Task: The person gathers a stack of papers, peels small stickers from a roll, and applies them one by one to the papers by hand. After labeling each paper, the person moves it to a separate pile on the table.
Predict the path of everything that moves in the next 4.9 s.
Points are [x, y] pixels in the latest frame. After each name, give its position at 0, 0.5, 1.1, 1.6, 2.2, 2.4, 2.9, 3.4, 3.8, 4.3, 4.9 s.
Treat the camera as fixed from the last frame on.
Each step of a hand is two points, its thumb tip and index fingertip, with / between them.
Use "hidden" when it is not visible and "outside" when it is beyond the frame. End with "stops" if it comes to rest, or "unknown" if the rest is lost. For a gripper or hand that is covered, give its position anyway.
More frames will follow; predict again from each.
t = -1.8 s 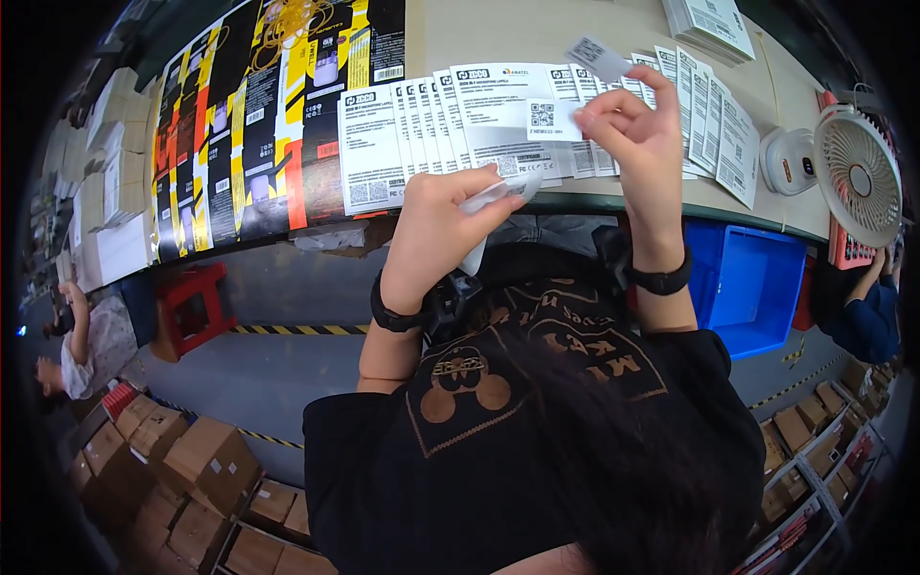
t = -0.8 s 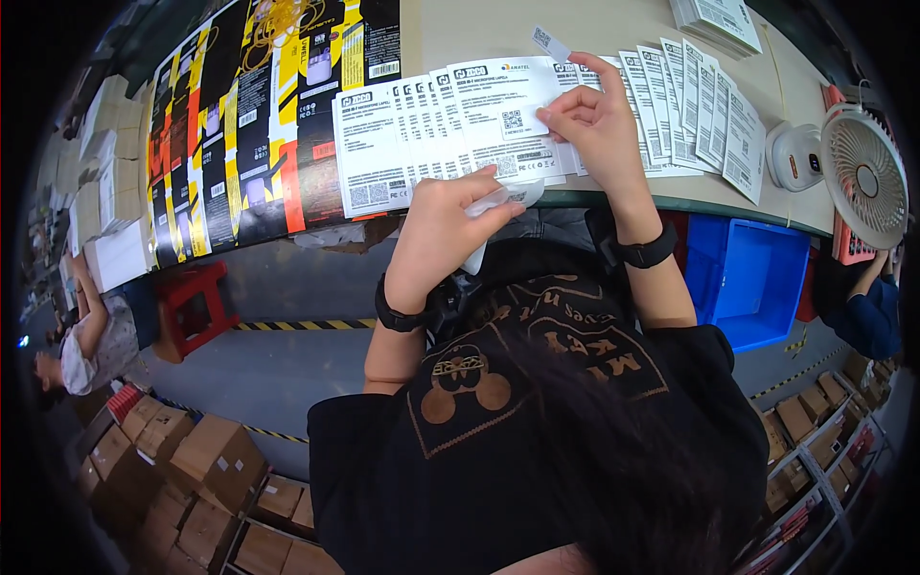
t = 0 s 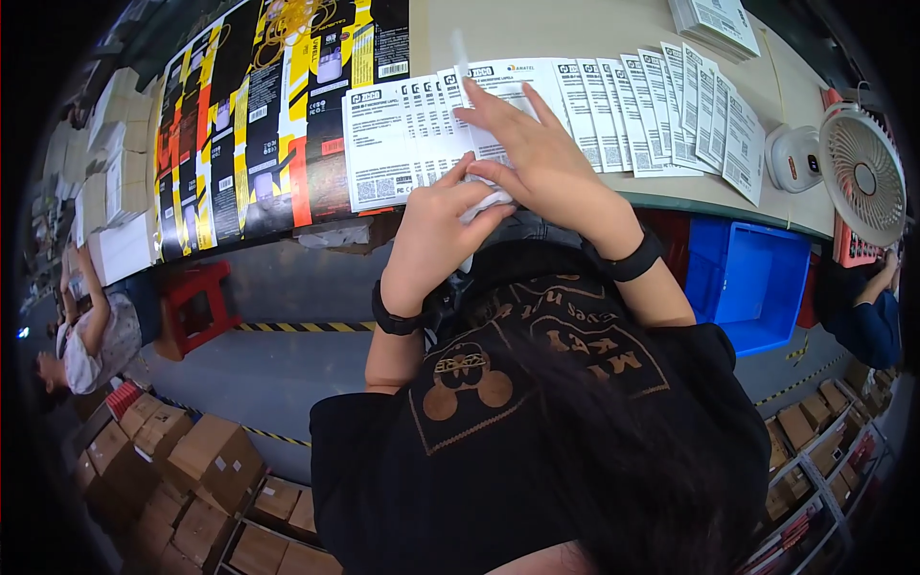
white sticker backing strip: [489, 200] [492, 205] [494, 201] [497, 198] [499, 198] [501, 201] [499, 217] [493, 229] [493, 212] [520, 220] [521, 231]
small QR code sticker: [460, 52] [522, 74] [505, 116] [504, 115] [505, 118] [506, 119] [510, 127] hidden hidden hidden hidden
small QR code sticker: hidden hidden hidden hidden hidden hidden hidden hidden [500, 202] [527, 199] [516, 138]
white printed paper card: hidden [494, 128] [494, 120] [495, 119] [496, 119] [498, 121] [502, 131] [571, 132] [576, 134] [576, 134] hidden
white printed paper card: hidden hidden hidden hidden hidden hidden hidden [484, 143] [503, 144] stops
left hand: [506, 207]/[496, 198] [502, 214]/[487, 212] [505, 205]/[491, 205] [505, 206]/[496, 197] [508, 207]/[499, 196] [510, 210]/[500, 201] [510, 227]/[498, 215] [499, 233]/[489, 224] [506, 212]/[500, 198] [512, 215]/[501, 200] [525, 210]/[517, 202]
right hand: [484, 159]/[469, 99] [539, 113]/[545, 79] [523, 101]/[524, 104] [520, 102]/[523, 105] [515, 105]/[527, 104] [510, 112]/[542, 102] [535, 110]/[548, 98] [525, 156]/[524, 100] [526, 217]/[522, 198] [553, 194]/[552, 177] [538, 213]/[537, 154]

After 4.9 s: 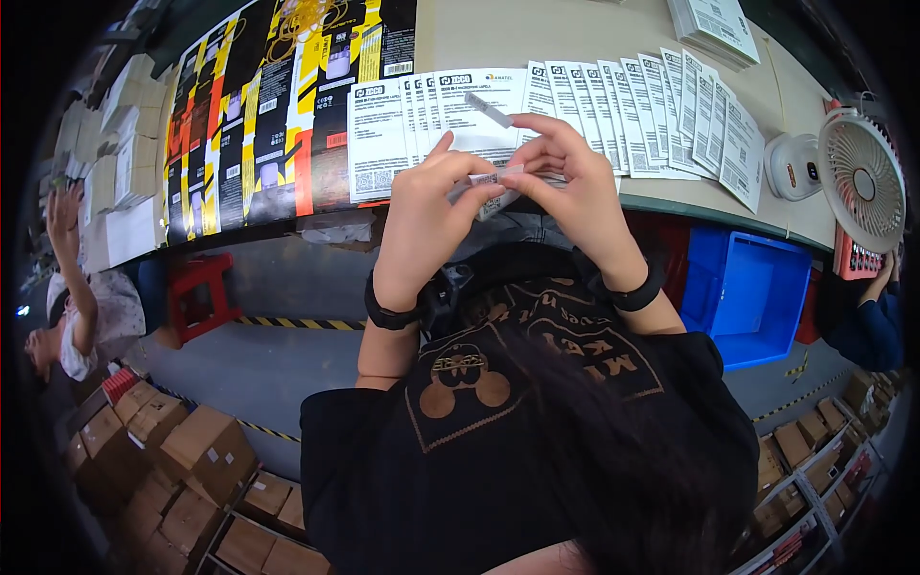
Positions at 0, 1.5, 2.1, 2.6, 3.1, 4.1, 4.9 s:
white sticker backing strip: [492, 196] [473, 180] [476, 186] [467, 198] [450, 207] [450, 218] [463, 210]
small QR code sticker: [489, 109] [496, 38] [513, 30] [505, 26] [415, 74] [458, 121] [465, 120]
small QR code sticker: [494, 175] [477, 108] [475, 109] [463, 120] hidden hidden hidden
white printed paper card: [483, 124] [464, 108] [467, 112] [460, 120] [465, 118] hidden hidden
left hand: [496, 175]/[488, 168] [480, 180]/[462, 175] [486, 184]/[465, 178] [479, 196]/[455, 197] [461, 204]/[440, 198] [461, 217]/[436, 213] [473, 209]/[448, 207]
right hand: [509, 180]/[509, 124] [485, 102]/[509, 51] [485, 120]/[527, 50] [476, 108]/[504, 42] [440, 161]/[423, 102] [471, 113]/[474, 110] [478, 110]/[483, 110]

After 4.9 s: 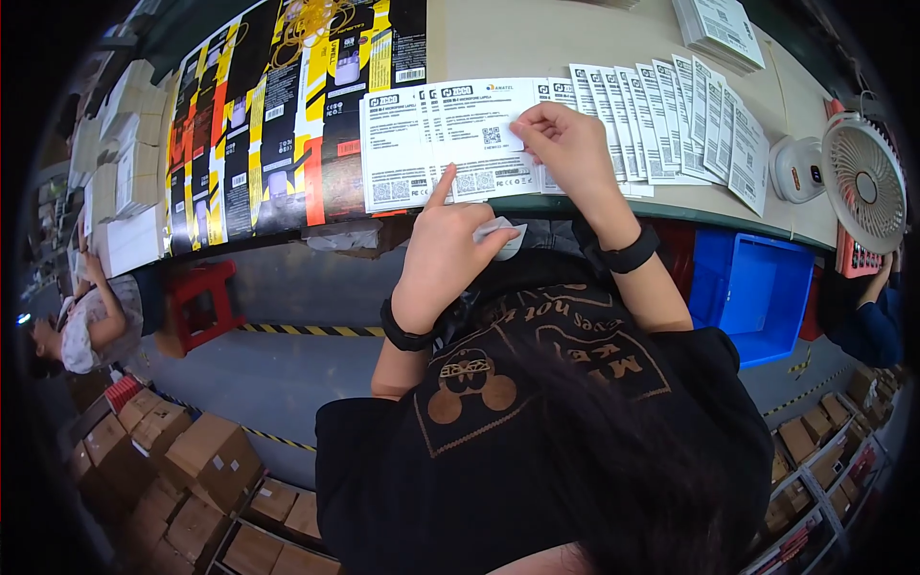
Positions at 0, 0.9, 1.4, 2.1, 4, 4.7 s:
white sticker backing strip: [502, 233] [503, 326] [435, 351] [437, 285] [488, 250] [493, 255]
small QR code sticker: hidden hidden hidden [444, 265] [484, 171] [506, 102]
small QR code sticker: hidden hidden hidden hidden [484, 235] [485, 161]
white printed paper card: [490, 139] [499, 174] [400, 239] hidden hidden hidden
white printed paper card: hidden hidden hidden [457, 182] [457, 182] [473, 170]
left hand: [512, 232]/[486, 229] [520, 326]/[483, 319] [446, 354]/[427, 336] [430, 289]/[413, 262] [493, 237]/[487, 226] [496, 254]/[479, 252]
right hand: [514, 129]/[517, 128] [464, 245]/[418, 180] [397, 310]/[343, 268] [480, 297]/[477, 280] [506, 233]/[506, 177] [506, 149]/[528, 105]

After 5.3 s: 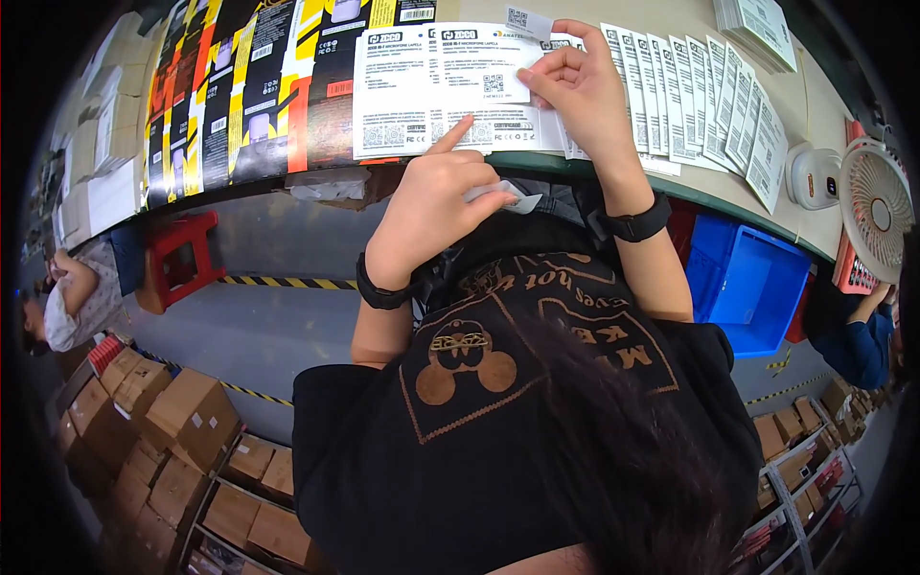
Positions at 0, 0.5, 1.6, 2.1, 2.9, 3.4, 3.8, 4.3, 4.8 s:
white sticker backing strip: [515, 200] [512, 194] [481, 206] [483, 192] [480, 190] [481, 188] [482, 190] [484, 192] [463, 214]
small QR code sticker: [528, 22] hidden [479, 69] [479, 66] [486, 61] [477, 65] [478, 67] [480, 67] hidden
white printed paper card: hidden hidden [463, 73] [464, 65] [462, 68] [462, 69] [464, 71] [465, 70] [488, 68]
white printed paper card: hidden hidden [379, 79] [379, 79] [379, 79] [379, 79] [379, 79] [379, 79] [396, 88]
right hand: [520, 76]/[547, 33] [524, 71]/[542, 23] [497, 59]/[504, 61] [493, 57]/[501, 61] [501, 52]/[506, 58] [494, 56]/[499, 63] [481, 68]/[509, 64] [500, 55]/[518, 45] [445, 143]/[426, 65]

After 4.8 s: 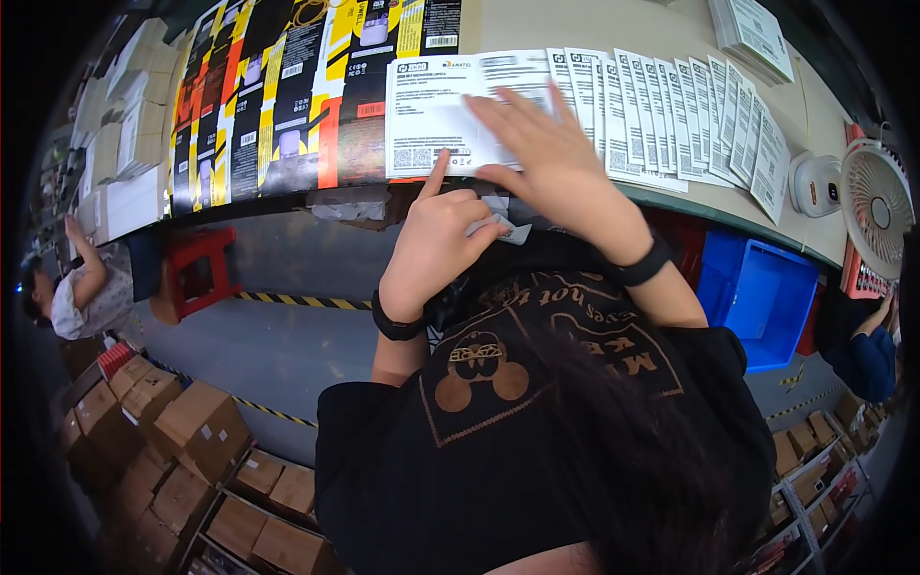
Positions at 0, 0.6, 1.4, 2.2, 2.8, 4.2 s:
white sticker backing strip: [500, 226] [510, 201] [577, 186] [567, 191] [560, 198] [525, 181]
small QR code sticker: hidden [548, 198] [635, 75] [671, 76] [657, 64] [530, 32]
small QR code sticker: hidden hidden [603, 175] [624, 144] [620, 117] [518, 89]
white printed paper card: [438, 116] [465, 115] [465, 115] [472, 111] [523, 98] [511, 94]
stack of white printed paper cards: hidden hidden hidden hidden [453, 124] [427, 110]
left hand: [502, 226]/[484, 224] [533, 190]/[519, 171] [593, 188]/[574, 174] [541, 191]/[519, 194] [530, 198]/[516, 199] [507, 178]/[493, 180]
right hand: [486, 166]/[473, 100] [558, 203]/[554, 187] [634, 173]/[647, 100] [649, 147]/[677, 91] [644, 121]/[664, 81] [527, 83]/[541, 43]

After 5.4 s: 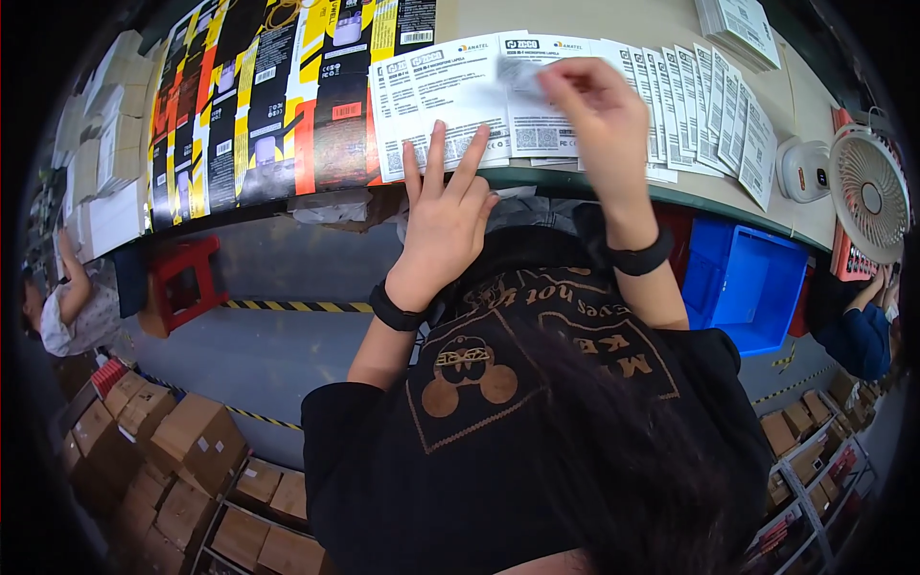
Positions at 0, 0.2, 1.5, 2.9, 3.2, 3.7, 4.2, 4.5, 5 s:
white sticker backing strip: [502, 193] [501, 194] [489, 190] [421, 219] [423, 227] [444, 225] [455, 220] [456, 201] [431, 201]
small QR code sticker: [520, 76] [467, 91] [456, 99] [557, 124] [557, 124] [557, 124] [557, 124] hidden hidden
small QR code sticker: hidden hidden hidden [437, 231] [432, 220] [440, 115] [441, 124] [478, 72] [416, 46]
small QR code sticker: hidden hidden hidden hidden hidden [455, 212] [451, 196] [465, 150] [407, 112]
white printed paper card: [467, 101] [467, 101] [459, 103] [565, 103] stops
stack of white printed paper cards: [398, 119] [392, 122] [386, 120] [423, 138] [422, 133] [422, 133] [422, 133] [422, 133] [388, 123]
left hand: [490, 199]/[473, 200] [483, 199]/[466, 201] [472, 192]/[457, 193] [420, 235]/[411, 213] [449, 236]/[428, 205] [450, 232]/[429, 207] [463, 210]/[443, 196] [461, 209]/[441, 207] [434, 211]/[418, 210]
right hand: [539, 80]/[550, 64] [485, 85]/[490, 78] [467, 88]/[491, 63] [460, 228]/[463, 213] [454, 221]/[456, 211] [477, 186]/[470, 128] [472, 193]/[466, 124] [483, 142]/[494, 77] [421, 100]/[433, 48]

